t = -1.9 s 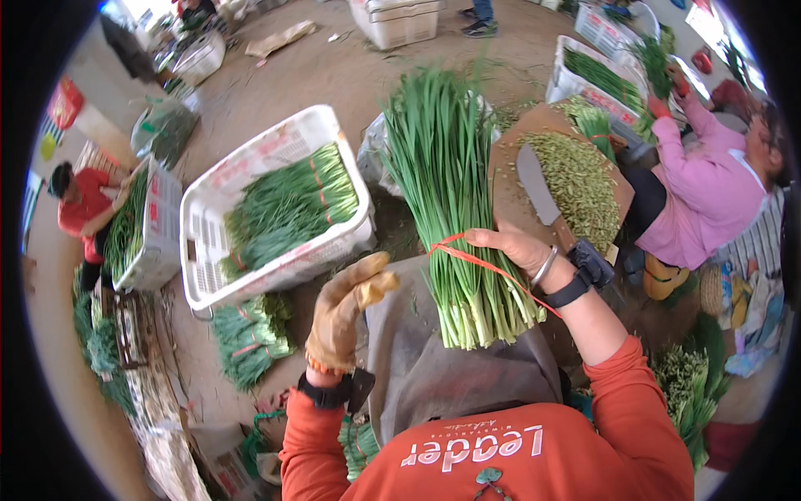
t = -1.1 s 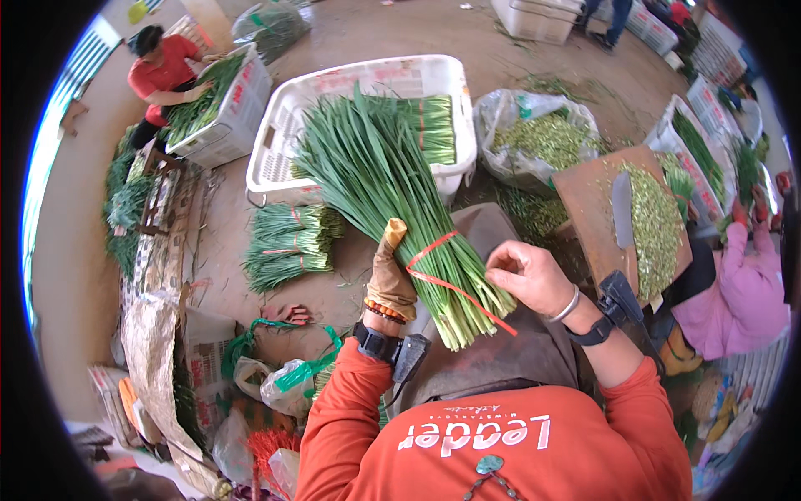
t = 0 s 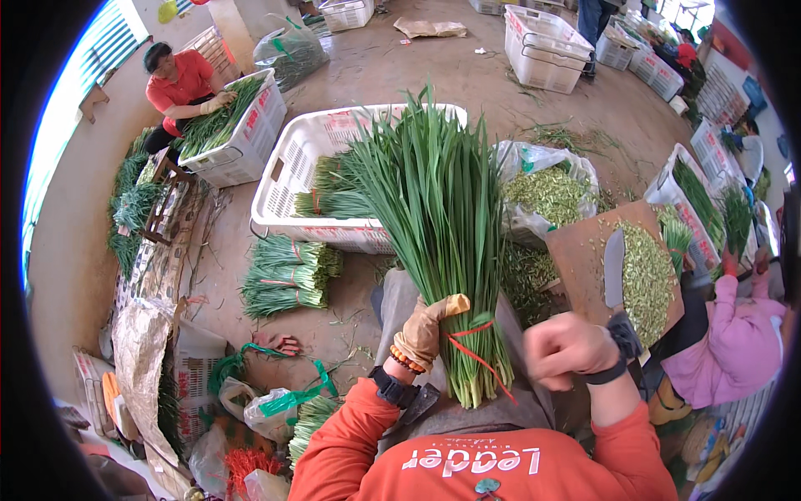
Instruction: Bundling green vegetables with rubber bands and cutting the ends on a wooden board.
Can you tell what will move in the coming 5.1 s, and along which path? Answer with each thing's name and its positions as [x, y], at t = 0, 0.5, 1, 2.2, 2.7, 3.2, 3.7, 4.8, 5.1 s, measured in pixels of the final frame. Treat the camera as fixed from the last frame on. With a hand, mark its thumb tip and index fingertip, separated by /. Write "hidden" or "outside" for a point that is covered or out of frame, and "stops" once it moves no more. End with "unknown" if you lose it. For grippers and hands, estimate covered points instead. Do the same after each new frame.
banded bundle of green chives: [446, 257] [501, 249] [455, 272] [420, 276] [424, 285] [419, 285] stops
left hand: [451, 299]/[462, 291] [440, 279]/[447, 253] [437, 266]/[469, 267] [388, 318]/[391, 308] [393, 322]/[397, 313] [385, 326]/[388, 315] [381, 327]/[388, 315] stops
right hand: [532, 365]/[538, 366] [512, 303]/[497, 273] [503, 308]/[504, 290] [443, 355]/[434, 345] [411, 355]/[403, 319] [533, 264]/[532, 253] [566, 286]/[564, 279] [563, 307]/[556, 303] [522, 314]/[515, 301]

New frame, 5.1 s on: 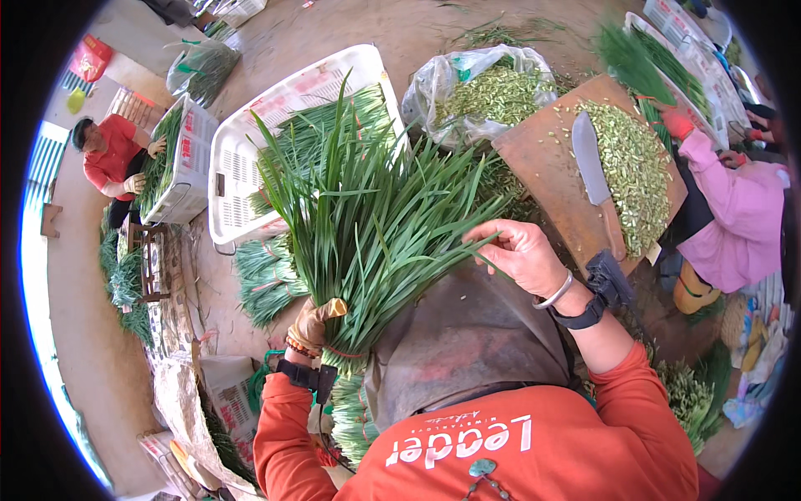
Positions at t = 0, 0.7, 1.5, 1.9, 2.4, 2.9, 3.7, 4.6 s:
banded bundle of green chives: [365, 248] [386, 253] [369, 250] [414, 242] [392, 261] [351, 248] [374, 229] [397, 226]
left hand: [336, 303]/[348, 286] [360, 297]/[367, 286] [339, 271]/[356, 266] [414, 327]/[365, 256] [348, 352]/[354, 294] [329, 290]/[343, 283] [359, 262]/[364, 260] [371, 267]/[374, 257]
right hand: [477, 251]/[465, 238] [484, 264]/[471, 219] [465, 236]/[455, 203] [377, 326]/[367, 298] [398, 370]/[376, 343] [379, 361]/[355, 341] [440, 122]/[444, 115] [459, 170]/[461, 178]

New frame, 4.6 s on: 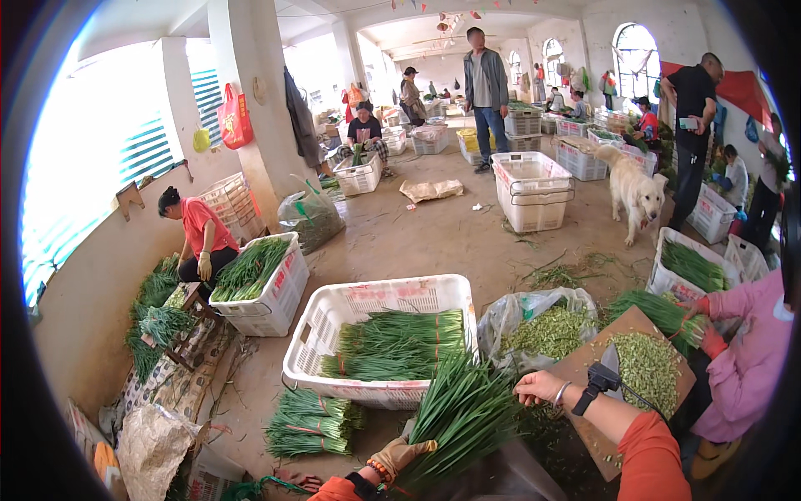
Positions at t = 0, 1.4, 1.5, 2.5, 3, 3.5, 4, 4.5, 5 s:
banded bundle of green chives: [461, 420] [463, 420] [464, 419] [432, 423] [407, 420] [401, 402] [415, 426] [389, 408] [266, 468]
left hand: [434, 441]/[433, 437] [438, 448]/[436, 439] [440, 448]/[436, 440] [405, 446]/[408, 441] [383, 451]/[386, 440] [403, 418]/[397, 400] [405, 447]/[416, 443] [370, 433]/[383, 433] [242, 466]/[260, 460]
right hand: [514, 388]/[514, 394] [653, 287]/[651, 289] [642, 299]/[640, 299] [523, 413]/[511, 414] [418, 481]/[410, 448] [410, 473]/[420, 436] [432, 481]/[410, 464] [392, 453]/[377, 427] [503, 438]/[499, 410]

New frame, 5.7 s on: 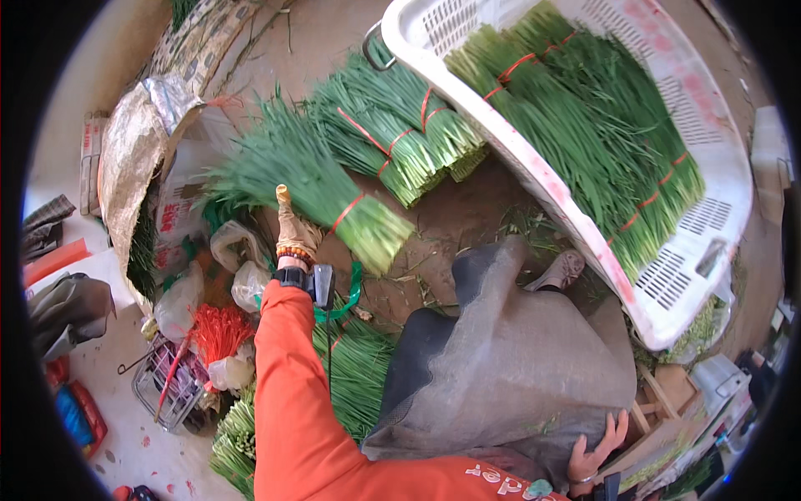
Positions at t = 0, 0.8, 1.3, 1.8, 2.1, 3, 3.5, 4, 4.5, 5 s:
banded bundle of green chives: hidden hidden hidden hidden hidden [521, 395] [661, 469] [642, 482] [648, 436] [653, 443]
silver cleaver with wooden handle: [632, 476] [632, 476] [632, 476] [632, 476] [632, 476] [634, 461] [627, 457] [623, 468] outside outside
left hand: [286, 193]/[310, 196] [290, 361]/[300, 353] [289, 399]/[292, 396] [340, 306]/[340, 289] [357, 306]/[353, 282] [521, 409]/[569, 358] [635, 488]/[690, 447] [630, 480]/[669, 480] [629, 455]/[653, 455] [608, 461]/[649, 453]
right hand: [584, 439]/[613, 417] [584, 424]/[607, 402] [605, 410]/[627, 391] [555, 473]/[567, 465] [541, 465]/[549, 455] [599, 458]/[607, 462] [597, 453]/[598, 452] [588, 462]/[591, 458] outside outside/[622, 499]

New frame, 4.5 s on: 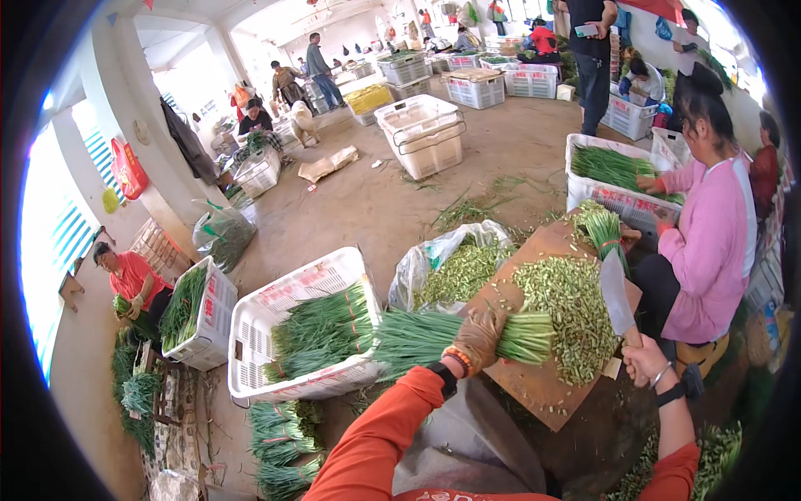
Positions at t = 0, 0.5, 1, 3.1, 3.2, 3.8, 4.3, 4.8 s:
banded bundle of green chives: [451, 341] [456, 334] [460, 331] [469, 332] [468, 332] [484, 320] [486, 314] [477, 322]
silver cleaver with wooden handle: [619, 304] [629, 262] [642, 242] hidden hidden hidden hidden hidden
dark knife with wooden handle: hidden hidden hidden hidden hidden [584, 237] [589, 233] [616, 191]
left hand: [501, 346]/[502, 315] [520, 365]/[523, 312] [517, 365]/[521, 315] [518, 362]/[523, 316] [516, 362]/[523, 316] [514, 351]/[519, 322] [516, 338]/[521, 321] [515, 352]/[525, 312]
right hand: [623, 351]/[625, 348] [632, 298]/[630, 298] [641, 265]/[642, 276] [644, 269]/[643, 271] [642, 268]/[641, 270] [635, 249]/[636, 238] [630, 232]/[632, 231] [627, 213]/[631, 211]

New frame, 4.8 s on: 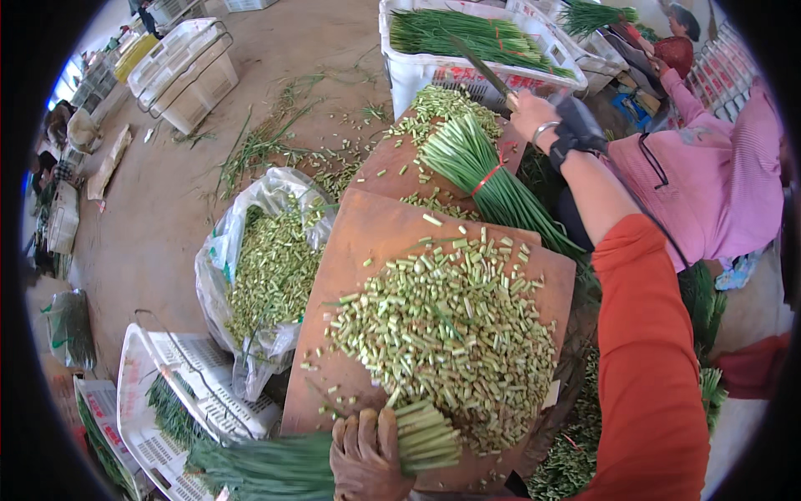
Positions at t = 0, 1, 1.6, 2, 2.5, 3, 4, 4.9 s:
banded bundle of green chives: [323, 461] [313, 462] [297, 452] [302, 453] [302, 455] [303, 449] outside outside
dark knife with wooden handle: [488, 73] [457, 471] [444, 451] [437, 436] [428, 421] [437, 422] [484, 291] [484, 291]
left hand: [403, 457]/[388, 408] [416, 427]/[373, 387] [412, 421]/[377, 378] [411, 423]/[373, 383] [409, 429]/[368, 378] [410, 425]/[374, 384] outside outside
right hand: [515, 109]/[520, 103] [484, 495]/[497, 481] [471, 477]/[487, 463] [464, 461]/[482, 446] [449, 443]/[466, 432] [448, 442]/[463, 429] [419, 412]/[426, 391] outside

